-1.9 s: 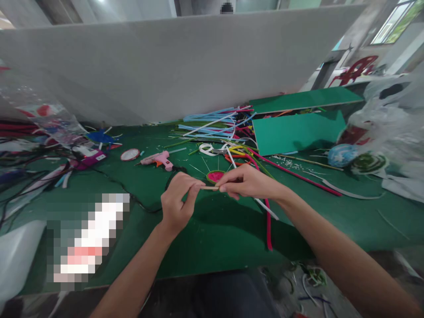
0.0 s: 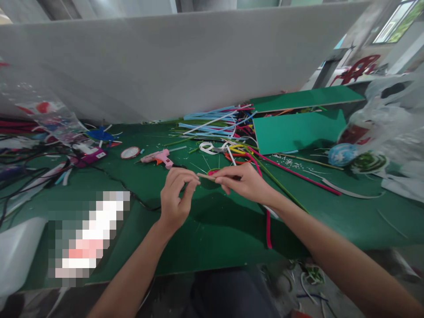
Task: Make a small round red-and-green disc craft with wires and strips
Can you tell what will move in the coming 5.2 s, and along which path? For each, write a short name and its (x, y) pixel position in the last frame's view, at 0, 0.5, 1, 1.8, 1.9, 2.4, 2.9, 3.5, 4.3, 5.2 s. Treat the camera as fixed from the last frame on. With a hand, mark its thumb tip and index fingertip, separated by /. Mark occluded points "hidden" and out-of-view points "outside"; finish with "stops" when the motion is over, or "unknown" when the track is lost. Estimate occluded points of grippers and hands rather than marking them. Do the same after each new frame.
thin wooden stick: (211, 178) (245, 145) (181, 168) (157, 178) (158, 176) (142, 179) (134, 181) (160, 173) (159, 173) (187, 175)
pink hot glue gun: (160, 157) (160, 157) (160, 157) (160, 157) (160, 157) (160, 157) (156, 158) (201, 88) (224, 124) (229, 156)
left hand: (195, 180)/(198, 187) (172, 173)/(176, 173) (183, 179)/(191, 172) (156, 162)/(166, 162) (156, 162)/(166, 162) (138, 168)/(146, 173) (131, 174)/(138, 177) (159, 168)/(173, 163) (161, 165)/(171, 165) (186, 177)/(192, 183)
right hand: (216, 180)/(211, 182) (246, 141)/(237, 143) (192, 179)/(191, 177) (255, 144)/(257, 148) (242, 161)/(245, 164) (212, 142)/(211, 141) (152, 166)/(160, 160) (202, 102)/(209, 122) (221, 135)/(222, 148) (230, 171)/(239, 169)

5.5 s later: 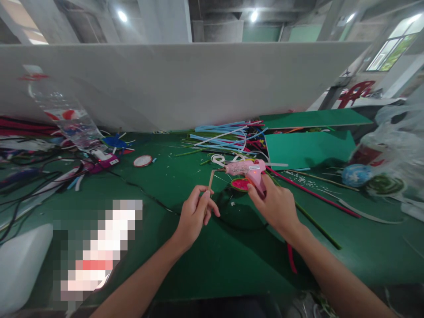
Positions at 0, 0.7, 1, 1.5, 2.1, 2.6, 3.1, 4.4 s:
left hand: (209, 191)/(212, 195) (209, 191)/(207, 194) (207, 191)/(205, 192) (202, 191)/(203, 189) stops
right hand: (250, 186)/(258, 185) (253, 184)/(262, 184) (253, 184)/(262, 183) (257, 183)/(263, 178) stops

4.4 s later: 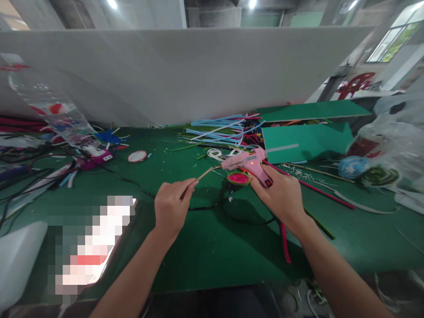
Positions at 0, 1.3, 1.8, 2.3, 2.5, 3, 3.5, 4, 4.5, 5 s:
thin wooden stick: (199, 178) (201, 177) (199, 175) (199, 176) (184, 169) (109, 169) (156, 161) (222, 164) (252, 155) (249, 159)
pink hot glue gun: (247, 161) (248, 160) (248, 160) (250, 159) (253, 155) (186, 158) (166, 174) (176, 168) stops
left hand: (195, 185)/(196, 181) (195, 184)/(197, 181) (192, 183)/(196, 180) (192, 183)/(196, 183) (180, 174)/(186, 178) (117, 173)/(117, 172) (160, 162)/(152, 160) (230, 147)/(228, 155) (229, 190)/(238, 187) (232, 194)/(235, 195)
right hand: (254, 176)/(258, 172) (254, 175)/(259, 173) (254, 176)/(258, 171) (249, 175)/(260, 167) (249, 173)/(261, 167) (181, 167)/(193, 165) (176, 181)/(181, 182) (237, 151)/(230, 156) (252, 157)/(250, 155) (248, 161)/(246, 164)

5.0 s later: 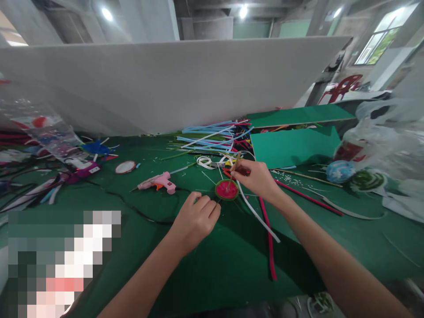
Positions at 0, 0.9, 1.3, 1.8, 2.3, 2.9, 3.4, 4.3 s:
thin wooden stick: (234, 170) (232, 175) (233, 172) (234, 173) (238, 183) (221, 186) (227, 191) (231, 199)
pink hot glue gun: (158, 182) (158, 182) (158, 182) (158, 182) (158, 182) (158, 182) (158, 182) (153, 170)
red-and-green disc with wire spokes: (227, 190) (227, 190) (227, 190) (230, 189) (223, 199) (213, 197) (225, 210) (227, 215)
left hand: (215, 209)/(220, 208) (222, 212)/(222, 205) (212, 172)/(208, 183) (228, 186)/(224, 186) (223, 200)/(215, 197) (208, 197)/(208, 196) (217, 209)/(219, 207) (217, 210)/(220, 208)
right hand: (233, 172)/(232, 175) (232, 178)/(231, 180) (233, 180)/(231, 182) (235, 180)/(233, 182) (236, 188)/(233, 190) (222, 190)/(220, 195) (236, 179)/(228, 178) (158, 188)/(165, 180)

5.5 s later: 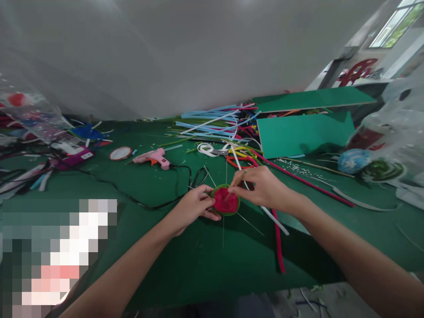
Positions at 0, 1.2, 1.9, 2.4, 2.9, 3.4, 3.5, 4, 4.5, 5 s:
thin wooden stick: (235, 185) (234, 184) (232, 190) (237, 178) (239, 175) (237, 181) (237, 180) (232, 180) stops
red-and-green disc with wire spokes: (225, 201) (225, 199) (224, 198) (226, 196) (230, 190) (227, 198) stops
left hand: (221, 201)/(220, 197) (221, 199)/(220, 199) (221, 198)/(220, 201) (223, 190)/(220, 194) (216, 196)/(219, 188) (225, 199)/(222, 200) stops
right hand: (229, 190)/(235, 196) (224, 191)/(234, 197) (224, 196)/(229, 201) (228, 183)/(234, 188) (233, 178)/(235, 185) (230, 186)/(231, 192) (229, 188)/(231, 193) (225, 188)/(229, 194) (225, 188)/(228, 193) (227, 188)/(234, 195)

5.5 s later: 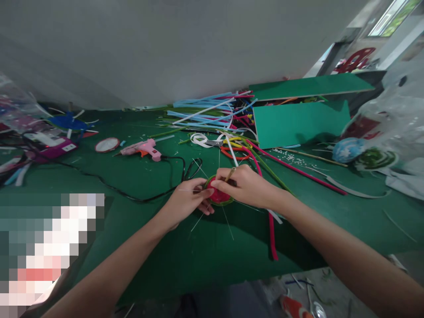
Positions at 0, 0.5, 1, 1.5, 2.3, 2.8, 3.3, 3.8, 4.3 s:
thin wooden stick: (229, 177) (235, 169) (237, 172) (232, 175) (230, 173) (230, 175) (229, 177) (230, 179) (232, 165)
red-and-green disc with wire spokes: (219, 191) (224, 189) (222, 189) (219, 192) (218, 190) (218, 191) (217, 191) (217, 192) (224, 183)
left hand: (219, 189)/(217, 189) (218, 209)/(220, 183) (211, 193)/(216, 180) (217, 191)/(218, 190) (217, 191)/(217, 190) (216, 193)/(219, 190) (217, 194)/(219, 189) (218, 192)/(218, 188) (214, 212)/(216, 172)
right hand: (214, 181)/(225, 191) (224, 177)/(220, 178) (225, 180)/(221, 181) (222, 183)/(225, 190) (216, 183)/(226, 187) (218, 182)/(226, 192) (215, 184)/(224, 194) (216, 185)/(225, 196) (223, 169)/(231, 173)

